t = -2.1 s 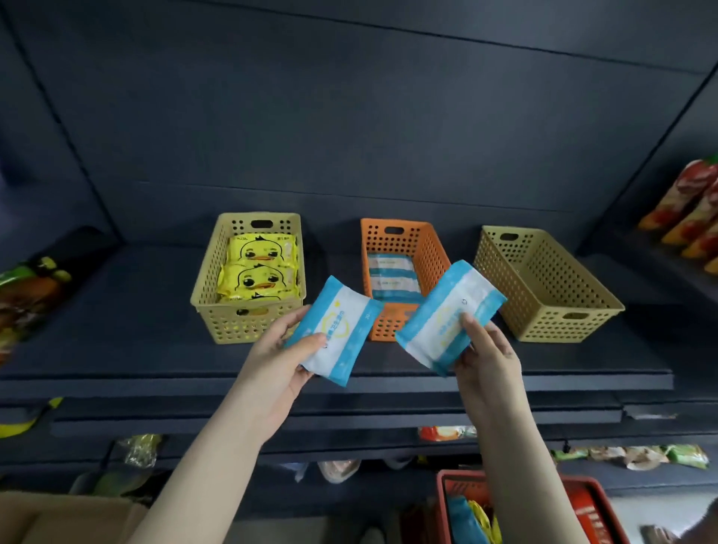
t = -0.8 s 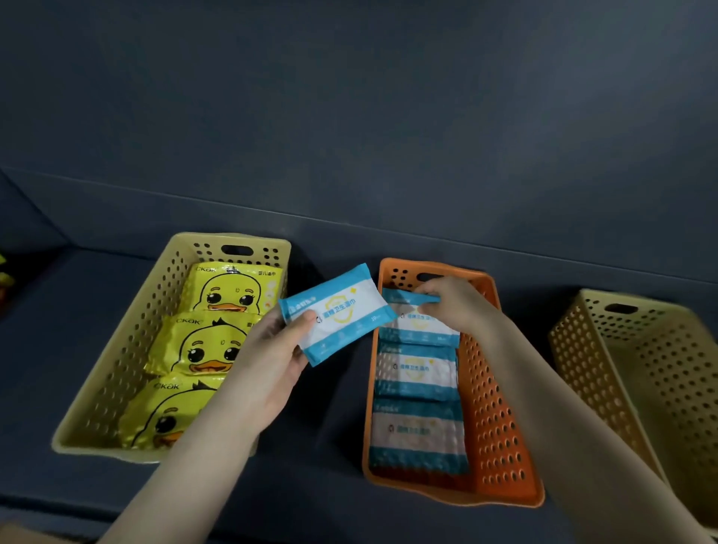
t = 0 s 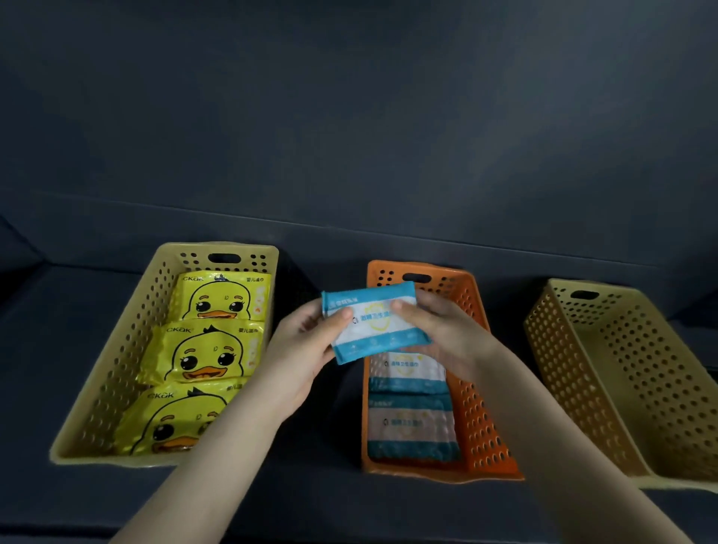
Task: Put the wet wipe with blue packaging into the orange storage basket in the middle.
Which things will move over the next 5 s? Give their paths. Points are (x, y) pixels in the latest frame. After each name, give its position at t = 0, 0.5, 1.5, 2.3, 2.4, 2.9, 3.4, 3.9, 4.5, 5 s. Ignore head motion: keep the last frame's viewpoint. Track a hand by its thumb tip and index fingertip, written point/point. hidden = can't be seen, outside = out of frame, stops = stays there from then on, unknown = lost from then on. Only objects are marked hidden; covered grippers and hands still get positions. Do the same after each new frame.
light blue wet wipe pack: (375, 321) (410, 362) (404, 371) stops
left hand: (350, 311)/(356, 299) (373, 332)/(375, 317) (372, 336)/(372, 330) outside outside outside outside outside outside outside
right hand: (392, 304)/(381, 308) (414, 354)/(419, 346) (415, 354)/(432, 332) outside outside outside outside outside outside outside

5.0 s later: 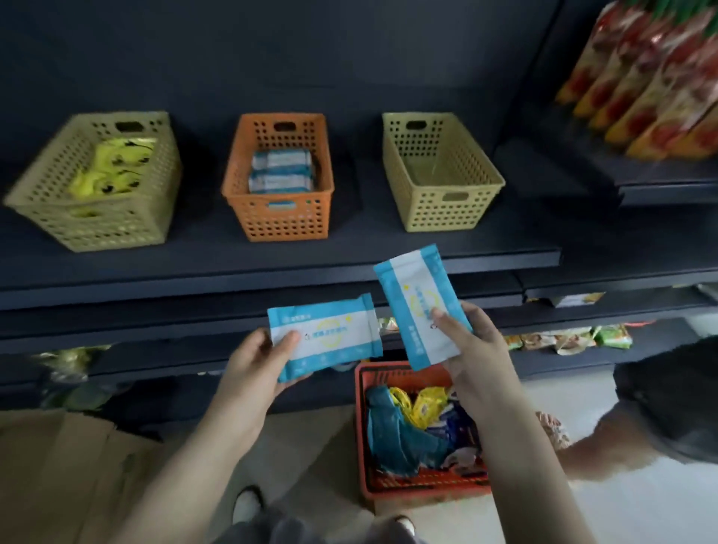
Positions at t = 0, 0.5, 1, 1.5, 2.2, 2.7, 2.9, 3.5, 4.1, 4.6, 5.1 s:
light blue wet wipe pack: (422, 306) (214, 250) (241, 136) (269, 185) (269, 196) (267, 190) stops
light blue wet wipe pack: (325, 335) (126, 274) (130, 163) (178, 119) (205, 128) (260, 114) (288, 125) (280, 155) (277, 156) (285, 154) (285, 154)
left hand: (296, 335)/(299, 332) (110, 274)/(121, 272) (114, 173)/(118, 168) (164, 127)/(165, 127) (188, 130)/(193, 134) (228, 119)/(231, 115) (234, 139)/(231, 135) (236, 147)/(242, 134) (238, 143)/(244, 136) (162, 181)/(170, 154) (194, 412)/(206, 402)
right hand: (432, 313)/(439, 310) (257, 239)/(264, 241) (283, 146)/(291, 136) (283, 198)/(293, 188) (284, 202)/(308, 189) (273, 119)/(277, 121) (295, 123)/(303, 122) (286, 149)/(303, 133) (284, 151)/(294, 139) (238, 189)/(250, 169) (269, 455)/(281, 440)

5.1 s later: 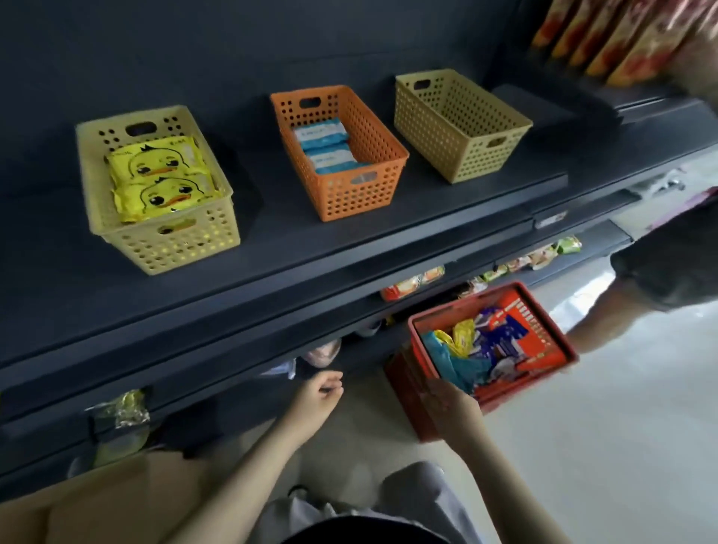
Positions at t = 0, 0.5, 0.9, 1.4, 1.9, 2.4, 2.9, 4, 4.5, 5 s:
light blue wet wipe pack: hidden hidden (476, 357) (465, 366) (469, 364) (485, 354) (545, 318) (406, 134) (360, 104) (331, 151)
light blue wet wipe pack: hidden hidden hidden (453, 372) (455, 375) (459, 372) (487, 314) (286, 168) (260, 119) (259, 110)
left hand: (339, 391)/(345, 379) (441, 363)/(437, 358) (458, 349)/(446, 341) (456, 361)/(453, 359) (458, 363)/(448, 358) (461, 361)/(456, 367) (493, 316)/(487, 313) (271, 177)/(268, 158) (244, 112)/(224, 107) (246, 110)/(238, 98)
right hand: (426, 400)/(424, 388) (533, 375)/(528, 369) (488, 355)/(486, 354) (472, 363)/(472, 358) (473, 364)/(473, 368) (488, 346)/(491, 356) (544, 317)/(555, 313) (411, 129)/(418, 118) (361, 106)/(366, 101) (337, 153)/(341, 146)

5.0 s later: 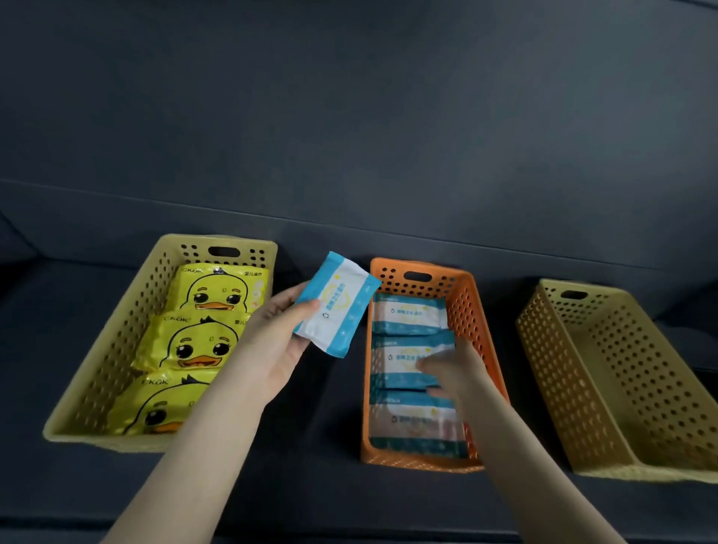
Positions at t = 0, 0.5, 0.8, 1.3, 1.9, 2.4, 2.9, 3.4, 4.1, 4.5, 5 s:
light blue wet wipe pack: (337, 304) (372, 314) (434, 357) (412, 416) (412, 420) (420, 421) stops
left hand: (320, 303)/(320, 279) (350, 297)/(358, 287) (380, 320)/(374, 283) (380, 328)/(379, 300) (380, 329)/(375, 305) (453, 385)/(470, 357) outside outside outside outside outside
right hand: (420, 360)/(432, 346) (431, 307)/(430, 308) (444, 365)/(452, 348) (420, 421)/(430, 375) (429, 414)/(432, 375) (543, 488)/(553, 453) outside outside outside outside outside

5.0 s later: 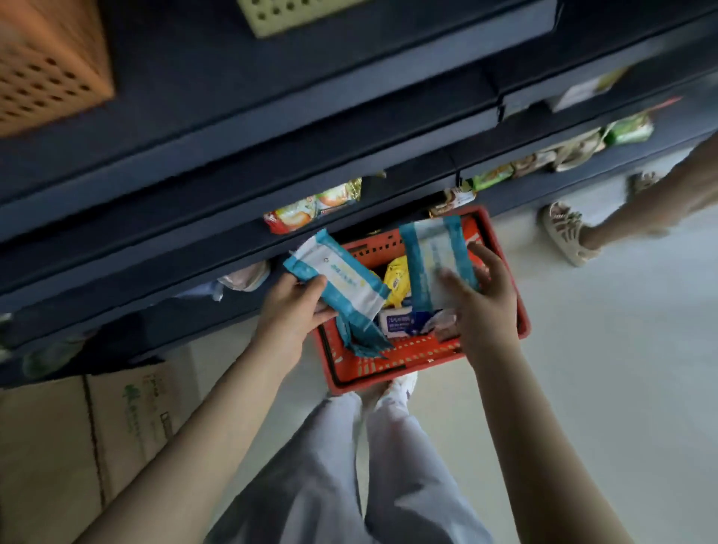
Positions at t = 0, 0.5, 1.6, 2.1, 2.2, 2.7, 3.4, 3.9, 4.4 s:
light blue wet wipe pack: (438, 262) (150, 240) outside outside outside outside stops
light blue wet wipe pack: (338, 277) outside outside outside outside outside outside outside outside
left hand: (322, 277)/(323, 267) outside outside outside outside outside outside outside outside
right hand: (440, 269)/(463, 247) (174, 244)/(209, 203) outside outside outside outside outside outside (12, 264)/(15, 227)

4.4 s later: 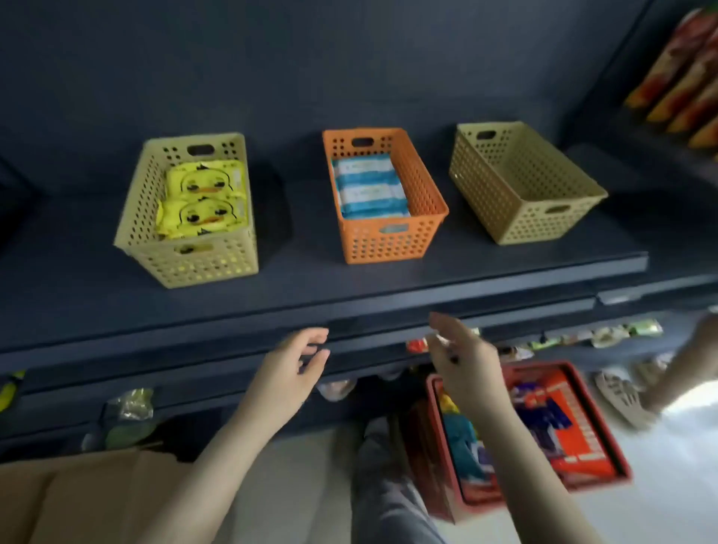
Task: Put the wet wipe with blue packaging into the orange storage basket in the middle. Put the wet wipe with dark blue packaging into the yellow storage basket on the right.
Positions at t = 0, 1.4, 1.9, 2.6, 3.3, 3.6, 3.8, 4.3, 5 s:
light blue wet wipe pack: hidden (470, 429) (469, 430) (463, 438) (469, 429) (526, 408) (580, 385) (464, 273) (400, 169)
dark blue alcohol wipe pack: (482, 455) (486, 466) (487, 469) (474, 467) (494, 465) (568, 423) (621, 382) (564, 245) (509, 163)
left hand: (325, 353)/(331, 333) (473, 426)/(472, 416) (477, 424)/(472, 420) (467, 431)/(462, 434) (471, 433)/(467, 427) (522, 415)/(524, 398) (572, 392)/(577, 378) (458, 288)/(450, 240) (380, 159)/(376, 152)
right hand: (430, 337)/(429, 318) (496, 451)/(503, 447) (499, 452)/(514, 457) (491, 451)/(498, 457) (504, 444)/(505, 447) (597, 410)/(592, 408) (665, 380)/(659, 375) (596, 247)/(596, 239) (526, 149)/(525, 147)

